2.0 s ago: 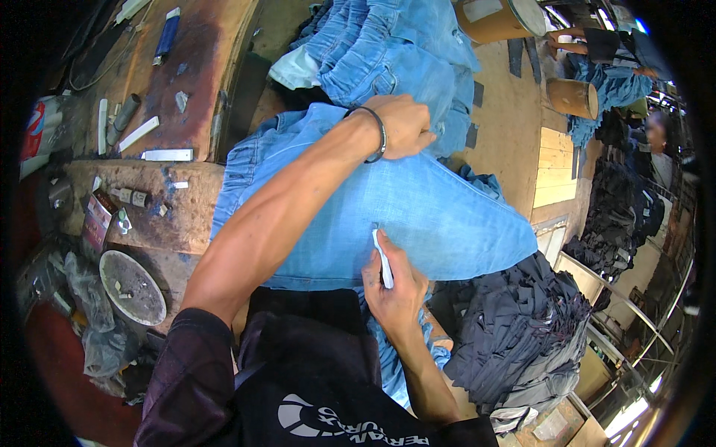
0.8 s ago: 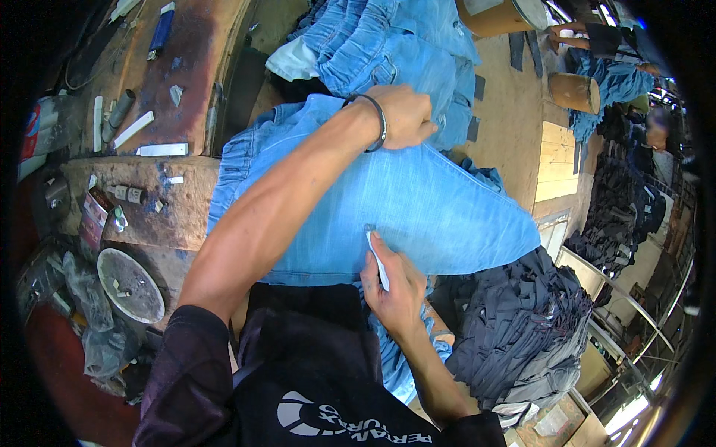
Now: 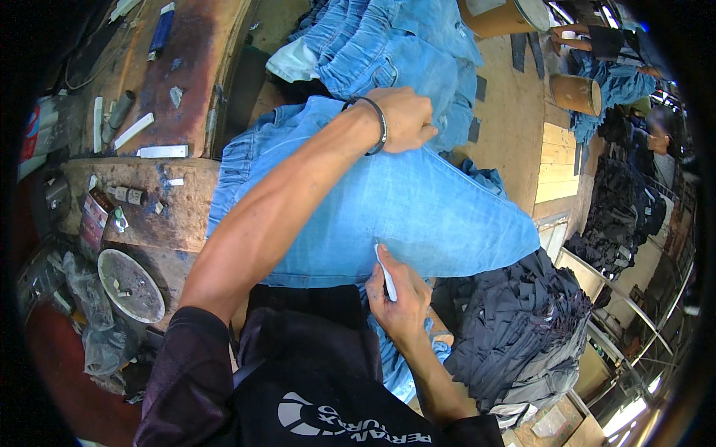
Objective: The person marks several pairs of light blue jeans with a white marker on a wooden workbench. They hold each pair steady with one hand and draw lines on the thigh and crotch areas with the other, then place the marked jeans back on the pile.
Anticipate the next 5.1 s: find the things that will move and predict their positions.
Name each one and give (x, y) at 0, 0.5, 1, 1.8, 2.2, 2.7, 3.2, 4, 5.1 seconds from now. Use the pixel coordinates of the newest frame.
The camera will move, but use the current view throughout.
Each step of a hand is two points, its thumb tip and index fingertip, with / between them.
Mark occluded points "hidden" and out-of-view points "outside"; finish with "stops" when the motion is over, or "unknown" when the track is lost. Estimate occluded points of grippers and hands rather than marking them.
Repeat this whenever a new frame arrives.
white-handled marking tool: (386, 273) (448, 264) (467, 234) (418, 241) (406, 270) (418, 239) (422, 240) (423, 254) (420, 255)
light blue jeans: (364, 212) (376, 215) (388, 215) (378, 220) (378, 220) (379, 221) stops
left hand: (434, 127)/(403, 133) (428, 129)/(405, 126) (303, 223)/(294, 165) (449, 185)/(434, 177) (448, 181)/(409, 173) (447, 179)/(404, 170) stops
right hand: (378, 262)/(385, 241) (440, 260)/(451, 244) (462, 235)/(470, 222) (410, 234)/(423, 213) (398, 268)/(411, 247) (410, 237)/(423, 216) (414, 234)/(428, 214) (414, 248)/(429, 228) (411, 255)/(425, 234)

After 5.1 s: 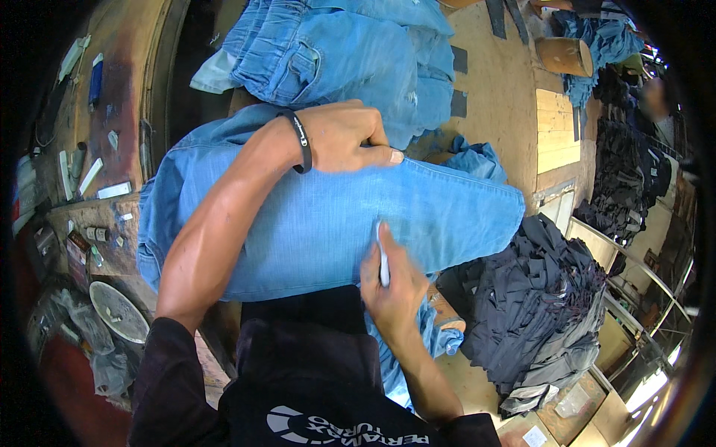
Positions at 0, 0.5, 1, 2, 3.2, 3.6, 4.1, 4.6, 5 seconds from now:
white-handled marking tool: (383, 254) (385, 269) (386, 278) (392, 249) (396, 247) (398, 242) (403, 251) (385, 272) (390, 265)
right hand: (373, 254)/(384, 229) (375, 259)/(386, 237) (376, 265)/(388, 243) (380, 244)/(387, 219) (387, 238)/(390, 214) (391, 238)/(396, 213) (392, 247)/(398, 223) (380, 267)/(379, 244) (383, 265)/(383, 243)

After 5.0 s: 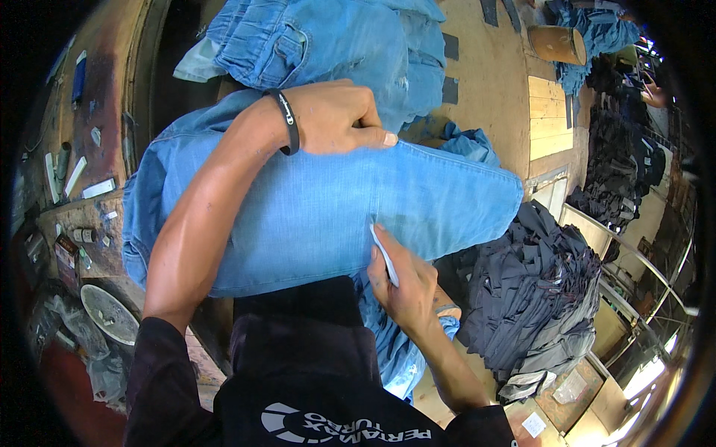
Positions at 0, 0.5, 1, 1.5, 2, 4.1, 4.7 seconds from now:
white-handled marking tool: (385, 254) (389, 252) (391, 254) (448, 203) (435, 194) (475, 194) (492, 196)
light blue jeans: (324, 210) (327, 210) (328, 210) (330, 205) (358, 195) (413, 199) (435, 199)
left hand: (397, 144)/(336, 140) (396, 145)/(336, 143) (392, 146)/(335, 141) (173, 132)/(148, 133) (187, 200)/(208, 184) (345, 235)/(317, 186) (374, 221)/(360, 208)
right hand: (377, 254)/(377, 230) (384, 252)/(384, 232) (384, 255)/(386, 236) (447, 198)/(451, 190) (430, 194)/(435, 185) (468, 194)/(464, 184) (489, 200)/(484, 193)

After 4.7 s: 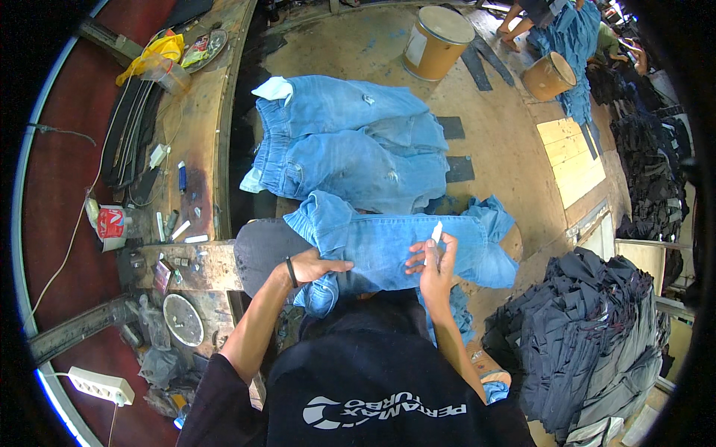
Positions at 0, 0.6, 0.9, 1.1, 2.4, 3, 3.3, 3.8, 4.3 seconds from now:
white-handled marking tool: (436, 237) (398, 260) (412, 260) (407, 264) (393, 265) (391, 267) (392, 259) (392, 260) (392, 254)
left hand: (351, 266)/(350, 263) (374, 257)/(371, 247) (372, 262)/(371, 251) (373, 261)/(374, 252) (367, 261)/(367, 250) (365, 265)/(365, 250) (363, 264)/(364, 250) (364, 269)/(364, 252) (366, 270)/(369, 251)
right hand: (430, 240)/(432, 237) (385, 251)/(391, 265) (394, 250)/(398, 269) (393, 252)/(398, 269) (374, 267)/(374, 275) (369, 269)/(372, 274) (371, 265)/(374, 272) (371, 262)/(376, 275) (372, 257)/(376, 263)

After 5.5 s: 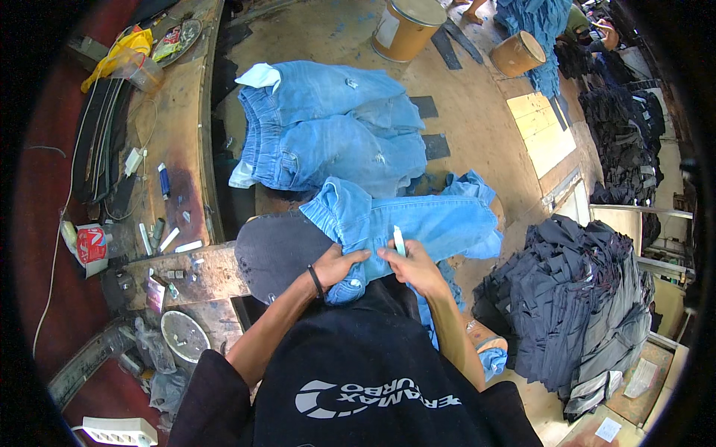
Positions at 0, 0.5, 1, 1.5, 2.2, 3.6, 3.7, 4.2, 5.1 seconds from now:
white-handled marking tool: (399, 241) (397, 247) (405, 244) (399, 234) (402, 246) (406, 237) (402, 236) (421, 244) (400, 251)
left hand: (370, 250)/(366, 242) (373, 251)/(370, 238) (373, 250)/(370, 237) (374, 252)/(372, 235) (373, 252)/(367, 239) (378, 251)/(375, 234) (377, 251)/(373, 234) (360, 250)/(365, 255) (343, 235)/(368, 241)
right hand: (379, 249)/(388, 256) (381, 256)/(386, 261) (383, 253)/(387, 259) (379, 239)/(387, 246) (385, 252)/(388, 259) (387, 241)/(386, 245) (385, 239)/(385, 244) (413, 244)/(417, 243) (396, 248)/(405, 247)

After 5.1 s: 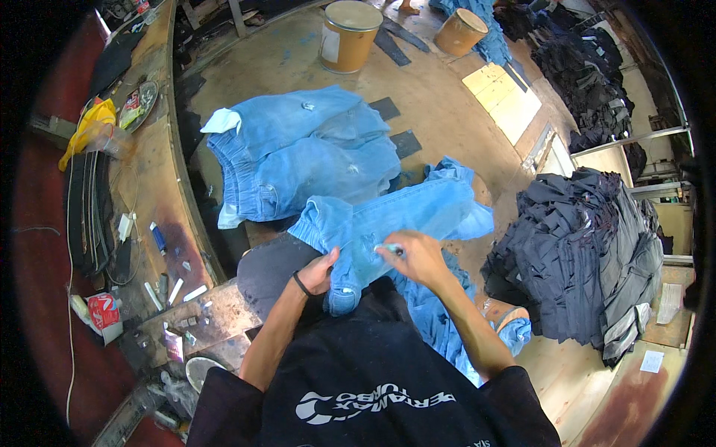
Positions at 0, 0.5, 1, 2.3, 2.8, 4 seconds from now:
white-handled marking tool: (389, 248) (388, 245) (395, 224) (402, 226) (391, 258) (406, 225)
right hand: (384, 246)/(393, 243) (383, 242)/(390, 238) (380, 233)/(390, 231) (386, 232)/(397, 232) (388, 254)/(398, 253) (401, 229)/(405, 224)

